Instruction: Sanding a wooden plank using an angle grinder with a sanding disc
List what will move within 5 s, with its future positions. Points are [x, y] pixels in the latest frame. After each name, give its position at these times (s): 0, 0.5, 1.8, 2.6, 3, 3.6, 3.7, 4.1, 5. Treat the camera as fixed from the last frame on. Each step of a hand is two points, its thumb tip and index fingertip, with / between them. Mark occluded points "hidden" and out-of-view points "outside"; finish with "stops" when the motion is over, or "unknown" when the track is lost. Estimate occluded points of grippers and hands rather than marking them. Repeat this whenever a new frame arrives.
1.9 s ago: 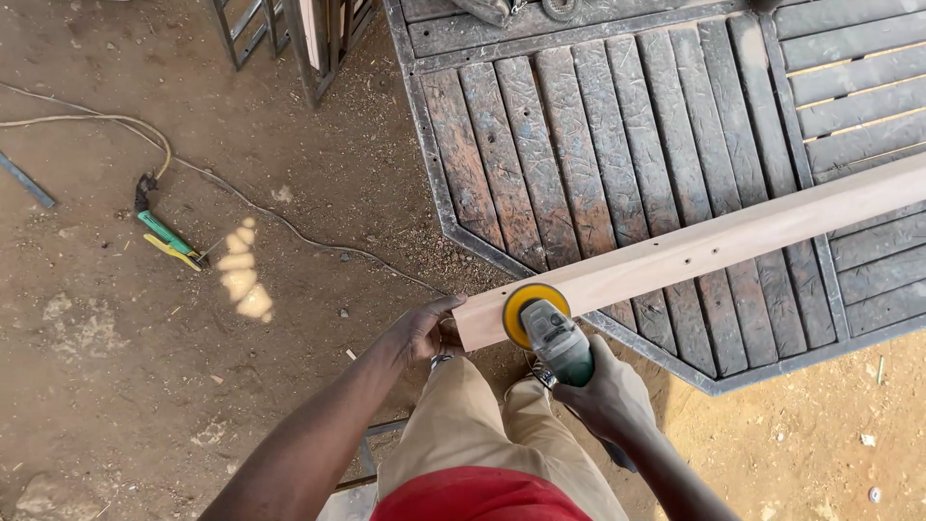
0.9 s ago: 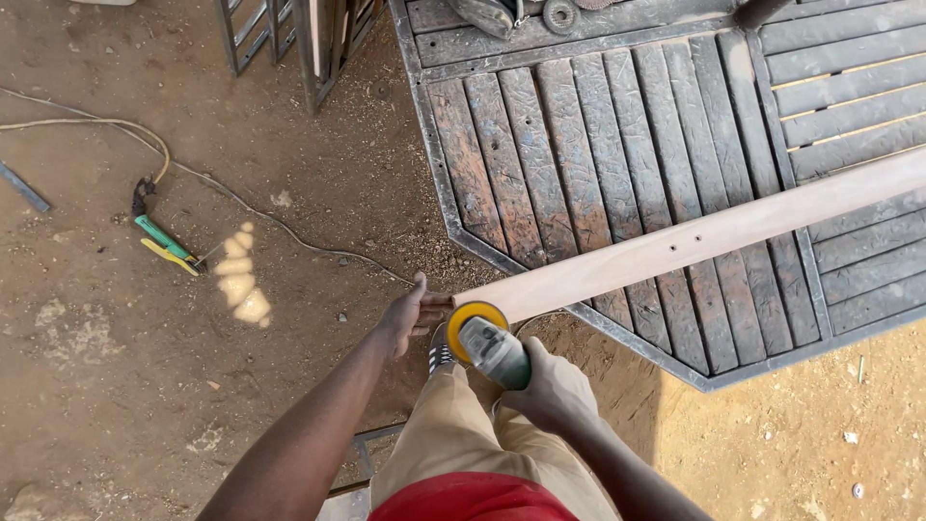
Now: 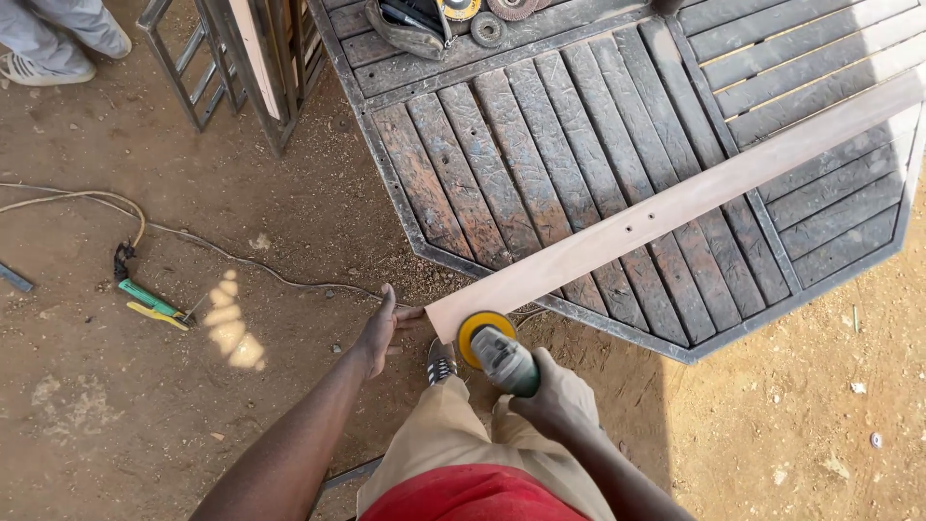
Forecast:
long pale wooden plank: [680, 204] [705, 195] [732, 179] [732, 177] [725, 180] [704, 188] [706, 185] [729, 175] [729, 177]
green angle grinder with yellow sanding disc: [509, 365] [586, 319] [675, 267] [658, 237] [703, 220] [777, 185] [788, 178] [683, 245] [720, 225]
left hand: [382, 282]/[425, 311] [390, 279]/[422, 303] [455, 336]/[437, 289] [446, 327]/[430, 290] [433, 325]/[427, 288] [432, 328]/[422, 289] [443, 325]/[425, 288] [527, 311]/[508, 266] [511, 303]/[512, 263]
right hand: [512, 403]/[528, 369] [566, 354]/[597, 336] [669, 304]/[682, 279] [656, 275]/[669, 252] [685, 257]/[706, 241] [756, 215]/[759, 213] [766, 208]/[776, 210] [697, 282]/[704, 260] [723, 261]/[735, 243]

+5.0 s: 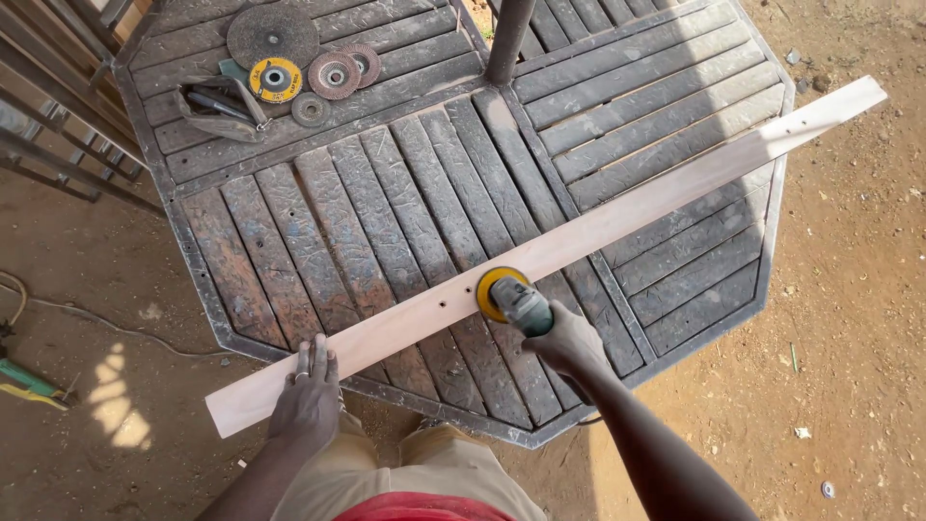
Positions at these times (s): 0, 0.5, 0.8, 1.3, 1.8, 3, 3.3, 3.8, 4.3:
long pale wooden plank: [557, 249] [550, 254] [529, 264] [520, 267] [522, 262] [451, 336] [439, 342] [417, 351] [404, 359]
green angle grinder with yellow sanding disc: [524, 308] [474, 327] [449, 351] [411, 366] [377, 441] outside outside outside outside
left hand: [323, 396]/[329, 350] [327, 405]/[332, 350] [293, 418]/[269, 374] [273, 433]/[255, 373] [266, 430]/[255, 384] [324, 453]/[370, 399] [382, 415]/[392, 341] [390, 387]/[400, 334] [390, 388]/[399, 332]
right hand: [523, 349]/[542, 326] [464, 371]/[494, 340] [440, 394]/[467, 358] [395, 411]/[432, 383] [346, 487]/[386, 464] outside outside outside outside/[189, 520]

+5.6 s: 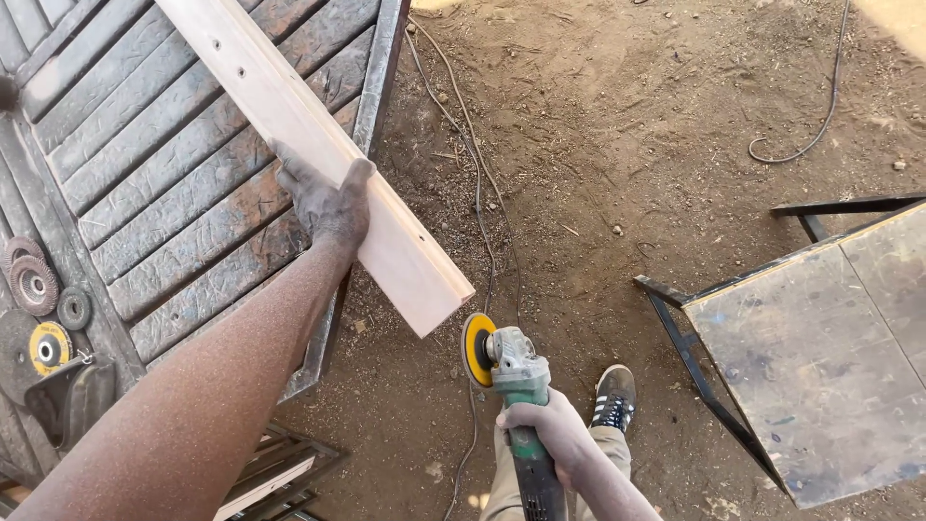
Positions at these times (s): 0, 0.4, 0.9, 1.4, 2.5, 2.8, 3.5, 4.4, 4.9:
long pale wooden plank: [297, 123] [283, 167] [260, 143] [260, 149] [264, 160] [241, 180] [245, 170] stops
green angle grinder with yellow sanding disc: [521, 388] [563, 408] [533, 421] [490, 396] [507, 407] [530, 418] [485, 396] [478, 401] [491, 395]
left hand: [366, 166]/[266, 146] [302, 205]/[253, 160] [328, 170]/[228, 168] [318, 173]/[219, 170] [300, 189]/[220, 181] [256, 208]/[196, 190] [308, 193]/[218, 187] [308, 207]/[217, 191] [309, 207]/[219, 189]
right hand: [502, 421]/[508, 412] [546, 442]/[555, 425] [510, 471]/[519, 449] [468, 438]/[473, 418] [491, 447]/[494, 441] [516, 464]/[527, 447] [466, 442]/[466, 404] [452, 445]/[462, 419] [467, 436]/[474, 412]

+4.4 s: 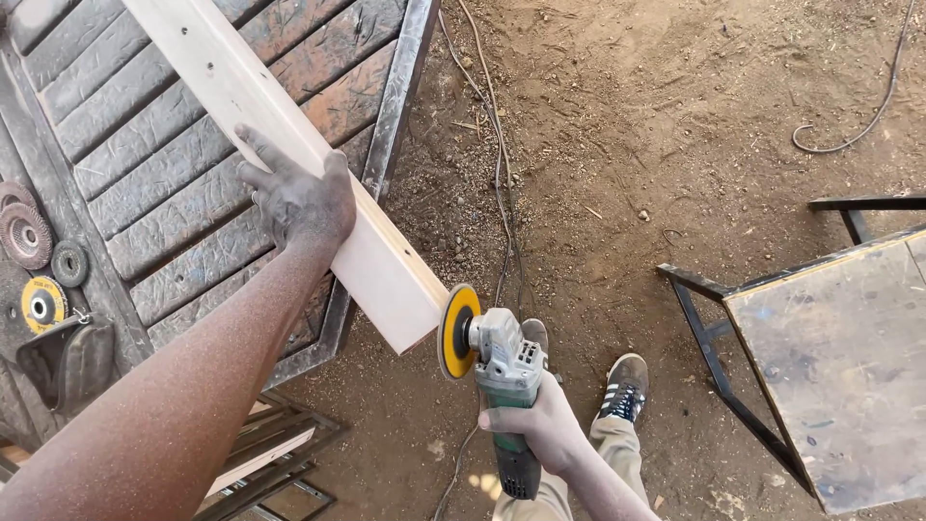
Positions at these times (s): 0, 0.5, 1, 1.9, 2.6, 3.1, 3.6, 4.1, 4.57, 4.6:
long pale wooden plank: [260, 109] [264, 110] [261, 109] [263, 110] [265, 111] [266, 112] [248, 127] [240, 164] stops
green angle grinder with yellow sanding disc: [508, 378] [520, 372] [517, 376] [512, 379] [522, 376] [514, 376] [557, 399] [576, 405] [496, 406] [492, 404]
left hand: [330, 158]/[231, 131] [330, 158]/[234, 130] [330, 160]/[234, 130] [329, 157]/[233, 128] [330, 157]/[234, 129] [330, 150]/[227, 157] [289, 172]/[267, 168] [258, 204]/[248, 190] [302, 200]/[211, 194] [302, 200]/[211, 193]
right hand: [480, 422]/[489, 396] [494, 414]/[500, 389] [495, 416]/[502, 394] [488, 426]/[495, 399] [501, 416]/[505, 390] [494, 422]/[496, 392] [543, 448]/[556, 428] [561, 458]/[563, 425] [475, 466]/[480, 430] [470, 464]/[480, 432]

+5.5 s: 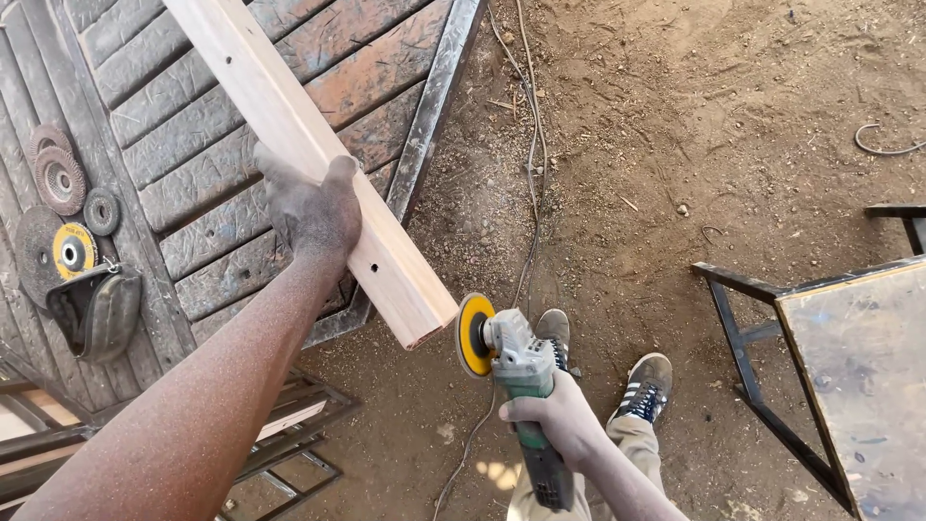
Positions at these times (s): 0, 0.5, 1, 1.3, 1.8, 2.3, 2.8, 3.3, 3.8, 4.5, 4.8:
green angle grinder with yellow sanding disc: [524, 373] [514, 379] [512, 388] [528, 385] [516, 375] [509, 386] [487, 377] [483, 379] [513, 417] [549, 375] [520, 363]
left hand: [345, 165]/[258, 145] [346, 164]/[259, 145] [346, 164]/[266, 141] [344, 164]/[253, 149] [344, 165]/[259, 146] [332, 160]/[255, 143] [336, 159]/[266, 143] [344, 163]/[276, 146] [337, 173]/[264, 152] [338, 146]/[255, 139] [339, 155]/[255, 141]
right hand: [504, 416]/[512, 398] [492, 426]/[512, 404] [487, 436]/[495, 399] [507, 430]/[511, 388] [497, 415]/[505, 394] [472, 432]/[491, 388] [461, 426]/[478, 383] [464, 414]/[477, 371] [486, 467]/[503, 419] [523, 431]/[525, 376] [499, 416]/[508, 387]

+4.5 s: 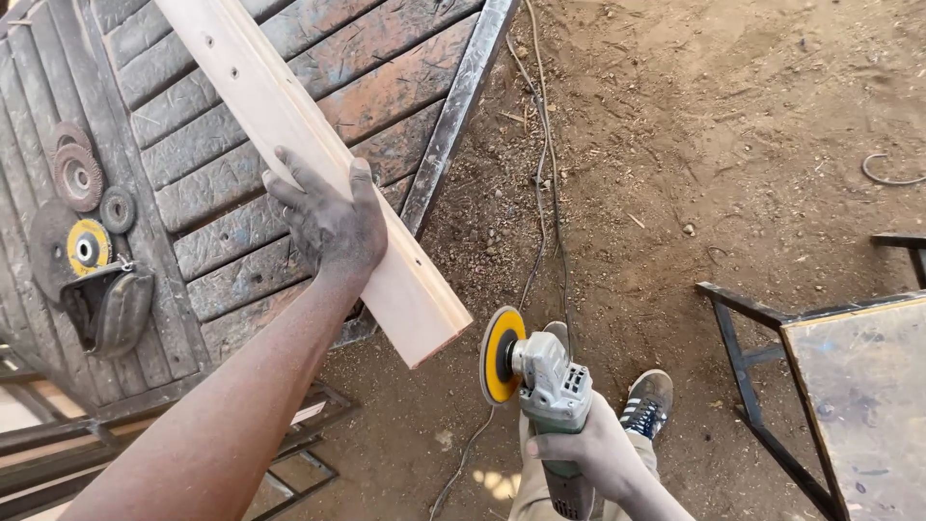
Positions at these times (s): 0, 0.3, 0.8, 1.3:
long pale wooden plank: [292, 127] [290, 130] [282, 118] [277, 112]
green angle grinder with yellow sanding disc: [551, 394] [523, 381] [540, 380] [582, 363]
right hand: [524, 449]/[527, 394] [501, 432]/[510, 404] [527, 438]/[522, 403] [578, 411]/[579, 388]

